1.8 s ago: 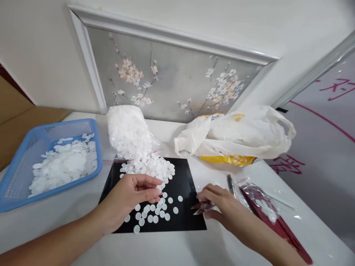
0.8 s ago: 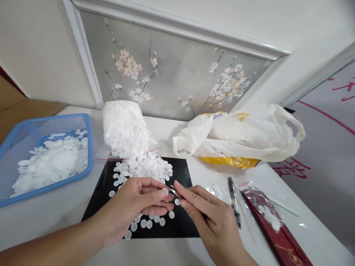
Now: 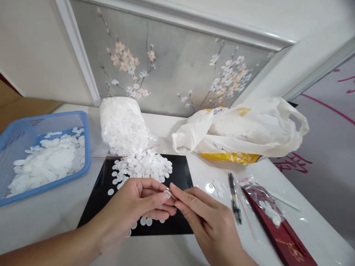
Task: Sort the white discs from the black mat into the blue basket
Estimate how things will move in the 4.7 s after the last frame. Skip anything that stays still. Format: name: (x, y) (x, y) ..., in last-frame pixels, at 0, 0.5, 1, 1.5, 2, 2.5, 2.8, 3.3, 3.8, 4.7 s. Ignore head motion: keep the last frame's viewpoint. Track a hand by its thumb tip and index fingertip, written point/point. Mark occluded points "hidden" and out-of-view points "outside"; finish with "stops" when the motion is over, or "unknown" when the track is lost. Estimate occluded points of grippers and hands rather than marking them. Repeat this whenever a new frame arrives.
small metal snips with dark red handle: (175, 197) (174, 199) (175, 200) (224, 188) (221, 183) (220, 183) (196, 201) (190, 204) (167, 217) (197, 183)
left hand: (173, 191)/(171, 196) (173, 192)/(173, 198) (174, 195)/(174, 200) (168, 190)/(169, 190) (157, 197)/(158, 199) (150, 221)/(155, 216) (155, 215)/(155, 226) (129, 208)/(136, 205) (125, 221)/(125, 230) (188, 188)/(182, 188)
right hand: (181, 201)/(168, 185) (183, 204)/(169, 187) (183, 205)/(168, 189) (210, 175)/(198, 161) (207, 174)/(211, 182) (205, 178)/(209, 187) (186, 197)/(186, 206) (176, 202)/(175, 210) (162, 218)/(160, 222) (200, 191)/(187, 168)

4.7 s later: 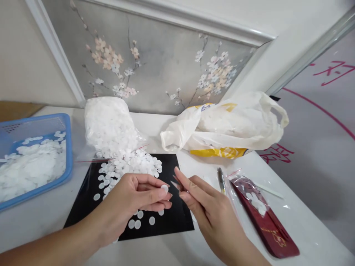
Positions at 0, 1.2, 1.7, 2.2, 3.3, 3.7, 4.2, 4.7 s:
small metal snips with dark red handle: (178, 185) (171, 193) (171, 194) (172, 198) (203, 173) (181, 195) (166, 204) (159, 213)
left hand: (171, 190)/(167, 190) (172, 192)/(168, 195) (172, 194)/(170, 198) (173, 198)/(168, 201) (138, 239)/(143, 257) (137, 211)/(139, 222) (113, 214)/(129, 214) (119, 222)/(121, 232)
right hand: (184, 191)/(171, 169) (178, 201)/(164, 180) (178, 201)/(165, 181) (178, 204)/(165, 185) (201, 174)/(190, 160) (173, 195)/(168, 200) (160, 203)/(156, 207) (156, 212)/(147, 218)

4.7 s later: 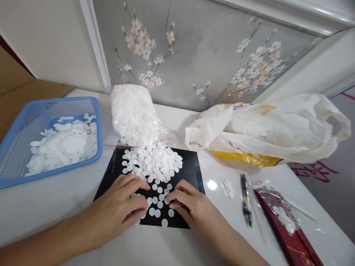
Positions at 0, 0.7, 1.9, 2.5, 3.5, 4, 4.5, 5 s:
small metal snips with dark red handle: (179, 203) (185, 203) (219, 174) (207, 177) (206, 179) (206, 181) (232, 170) hidden
white plastic disc: hidden hidden (206, 170) (199, 172) (200, 178) (201, 178) (192, 181) hidden
left hand: (141, 204)/(144, 213) (148, 204)/(149, 208) (212, 169)/(207, 165) (203, 170)/(202, 166) (202, 177)/(204, 168) (202, 178)/(206, 168) (193, 182)/(194, 182) (148, 197)/(151, 202)
right hand: (175, 201)/(168, 205) (177, 199)/(174, 204) (225, 179)/(211, 156) (215, 185)/(203, 165) (213, 187)/(200, 168) (214, 188)/(199, 170) (227, 170)/(220, 156) (198, 182)/(194, 194)

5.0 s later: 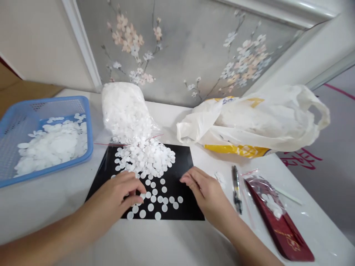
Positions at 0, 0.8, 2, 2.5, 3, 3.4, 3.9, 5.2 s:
small metal snips with dark red handle: hidden hidden (145, 208) (148, 200) (152, 192) (170, 188) (208, 175) (187, 176)
white plastic disc: hidden hidden hidden hidden (136, 195) (148, 195) (181, 181) (175, 172)
left hand: (140, 194)/(143, 198) (118, 208)/(115, 218) (109, 202)/(104, 209) (114, 194)/(113, 200) (111, 189)/(117, 198) (131, 194)/(133, 199) (184, 175)/(180, 168) (181, 173)/(178, 175)
right hand: (188, 176)/(185, 187) (150, 206)/(149, 215) (136, 206)/(133, 211) (143, 199)/(127, 199) (140, 193)/(139, 198) (147, 193)/(153, 194) (191, 172)/(188, 171) (192, 182)/(182, 161)

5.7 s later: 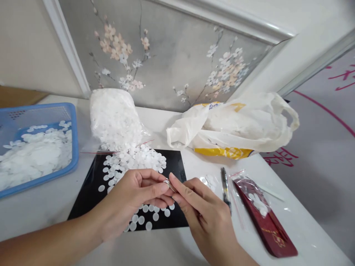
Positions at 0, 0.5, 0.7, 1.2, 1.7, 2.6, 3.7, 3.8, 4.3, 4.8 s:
small metal snips with dark red handle: (173, 188) (173, 189) (173, 189) (173, 191) (171, 194) (170, 197) (169, 201) stops
white plastic disc: (166, 184) (167, 185) (167, 185) (167, 187) (165, 191) (162, 194) (163, 197) stops
left hand: (173, 182)/(173, 187) (175, 183)/(175, 189) (175, 183)/(176, 188) (174, 188)/(175, 192) (172, 192)/(171, 197) (173, 198)/(169, 202) (171, 203)/(169, 209) stops
right hand: (179, 194)/(168, 174) (181, 195)/(168, 175) (181, 196)/(169, 175) (180, 196)/(168, 177) (180, 199)/(166, 183) (179, 203)/(165, 186) stops

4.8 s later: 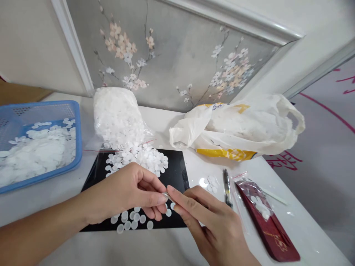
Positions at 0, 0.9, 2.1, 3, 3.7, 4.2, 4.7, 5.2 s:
small metal snips with dark red handle: (172, 199) hidden (193, 184) hidden hidden hidden hidden hidden
left hand: (174, 200)/(172, 207) (167, 183)/(164, 189) (102, 198)/(110, 205) (121, 200)/(131, 208) (133, 193)/(131, 197) (101, 181)/(106, 194) (84, 195)/(100, 195) (93, 203)/(109, 201)
right hand: (181, 205)/(167, 187) (206, 170)/(196, 156) (185, 185)/(182, 188) (163, 204)/(144, 207) (163, 197)/(149, 201) (172, 198)/(157, 199) (157, 211)/(131, 210) (153, 210)/(133, 209)

